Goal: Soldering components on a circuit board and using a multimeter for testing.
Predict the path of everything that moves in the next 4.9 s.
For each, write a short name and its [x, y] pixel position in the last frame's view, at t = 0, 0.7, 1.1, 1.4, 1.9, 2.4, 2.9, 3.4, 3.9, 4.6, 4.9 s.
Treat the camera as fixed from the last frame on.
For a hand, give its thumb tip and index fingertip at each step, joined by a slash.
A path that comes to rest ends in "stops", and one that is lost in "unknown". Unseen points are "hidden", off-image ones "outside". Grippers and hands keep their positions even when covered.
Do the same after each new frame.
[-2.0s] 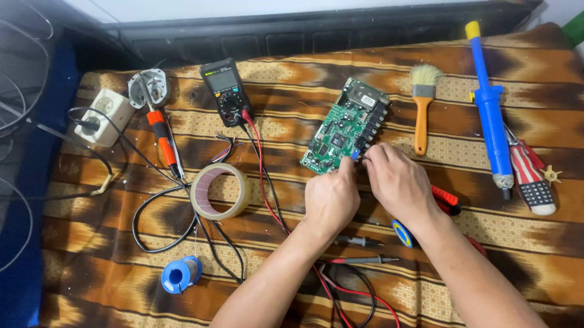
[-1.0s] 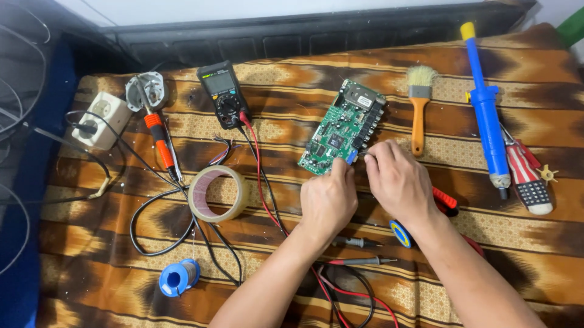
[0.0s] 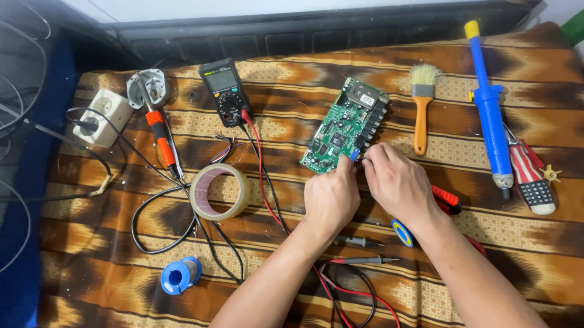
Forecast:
orange soldering iron: [159, 130] [159, 130] [159, 130] [159, 130] [159, 130] [159, 130] [159, 130] [162, 130] [165, 119] [258, 208] [245, 210]
left hand: [353, 171]/[347, 173] [352, 172]/[347, 174] [351, 177]/[347, 178] [346, 174]/[346, 177] [347, 175]/[348, 177] [284, 184]/[279, 184] [188, 182]/[198, 190] [158, 191]/[165, 181] [140, 209]/[147, 204] [197, 237]/[194, 236] [198, 229]/[197, 229]
right hand: [366, 162]/[371, 161] [367, 163]/[371, 161] [368, 160]/[372, 159] [380, 154]/[385, 143] [356, 173]/[352, 172] [299, 197]/[298, 191] [223, 173]/[235, 168] [173, 144]/[152, 143] [151, 142]/[141, 127] [251, 237]/[241, 220] [234, 233]/[228, 219]

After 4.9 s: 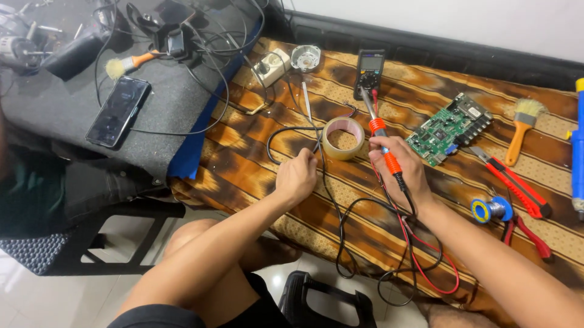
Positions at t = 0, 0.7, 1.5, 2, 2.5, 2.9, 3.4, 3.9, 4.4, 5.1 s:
orange soldering iron: [382, 141] [342, 147] [446, 118] [449, 110] [433, 117] [428, 117] [421, 119] [430, 111] [425, 113] [434, 105]
blue solder wire spool: hidden hidden [386, 141] [389, 136] [389, 129] [390, 128] [390, 127] [398, 127] stops
left hand: [316, 160]/[312, 161] [326, 156]/[326, 155] [423, 112]/[422, 109] [413, 102]/[411, 101] [393, 127]/[378, 114] [387, 145]/[384, 119] [386, 139]/[385, 120] [402, 136]/[393, 119] [396, 143]/[402, 116] [383, 120]/[401, 117]
right hand: [373, 152]/[372, 141] [331, 163]/[332, 147] [428, 124]/[440, 110] [430, 121]/[444, 102] [420, 133]/[424, 111] [414, 135]/[419, 112] [412, 137]/[412, 115] [424, 121]/[420, 108] [418, 124]/[416, 110] [425, 113]/[424, 100]

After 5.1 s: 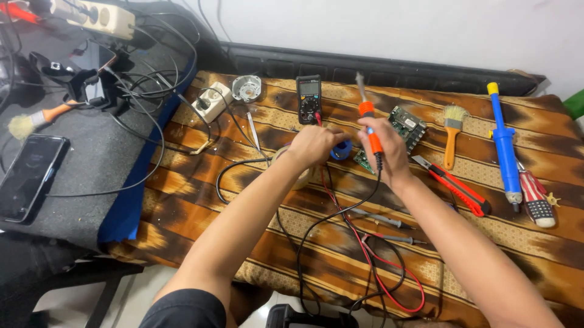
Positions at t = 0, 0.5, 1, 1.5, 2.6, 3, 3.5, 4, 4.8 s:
orange soldering iron: [370, 125] [408, 128] [394, 135] [384, 137] [417, 150] [416, 164] [408, 175] stops
left hand: [328, 145]/[344, 138] [339, 139]/[334, 150] [357, 142]/[353, 149] [356, 150]/[350, 151] [338, 157]/[335, 161] [336, 156]/[333, 156] stops
right hand: [364, 134]/[359, 122] [393, 137]/[402, 124] [378, 145]/[383, 134] [372, 146]/[373, 139] [425, 151]/[413, 136] [428, 169]/[419, 160] [421, 176]/[409, 170] stops

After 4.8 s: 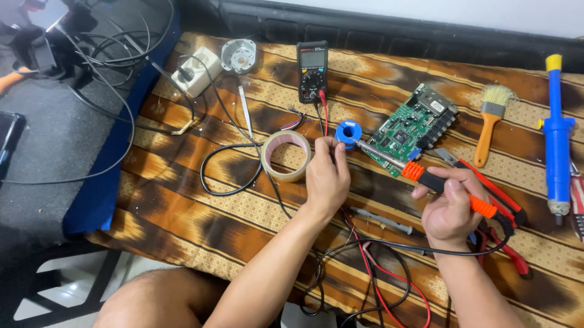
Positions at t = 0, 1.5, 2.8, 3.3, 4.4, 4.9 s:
right hand: [449, 185]/[432, 175] [438, 183]/[433, 172] [435, 182]/[432, 169] stops

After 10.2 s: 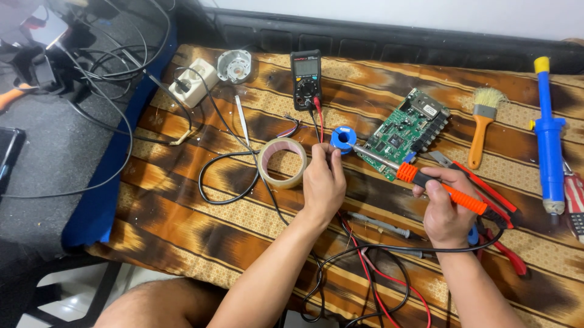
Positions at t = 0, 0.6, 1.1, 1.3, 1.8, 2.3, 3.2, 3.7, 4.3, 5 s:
orange soldering iron: [425, 181] [425, 182] [424, 182] [424, 182] [424, 182] [425, 183] [513, 172] [501, 178] [494, 182] [480, 184]
left hand: [336, 152]/[332, 153] [336, 153]/[332, 153] [336, 152]/[332, 153] [335, 153]/[331, 152] [335, 152]/[331, 153] [336, 153]/[331, 153] [390, 141]/[383, 142] [388, 147]/[384, 144] [390, 148]/[382, 151] [385, 148]/[383, 153]
right hand: [432, 182]/[426, 172] [433, 183]/[426, 172] [433, 184]/[426, 172] [432, 184]/[425, 173] [432, 184]/[424, 173] [433, 184]/[426, 173] [525, 177]/[521, 165] [514, 181]/[509, 171] [508, 185]/[503, 176] [492, 184]/[486, 179]

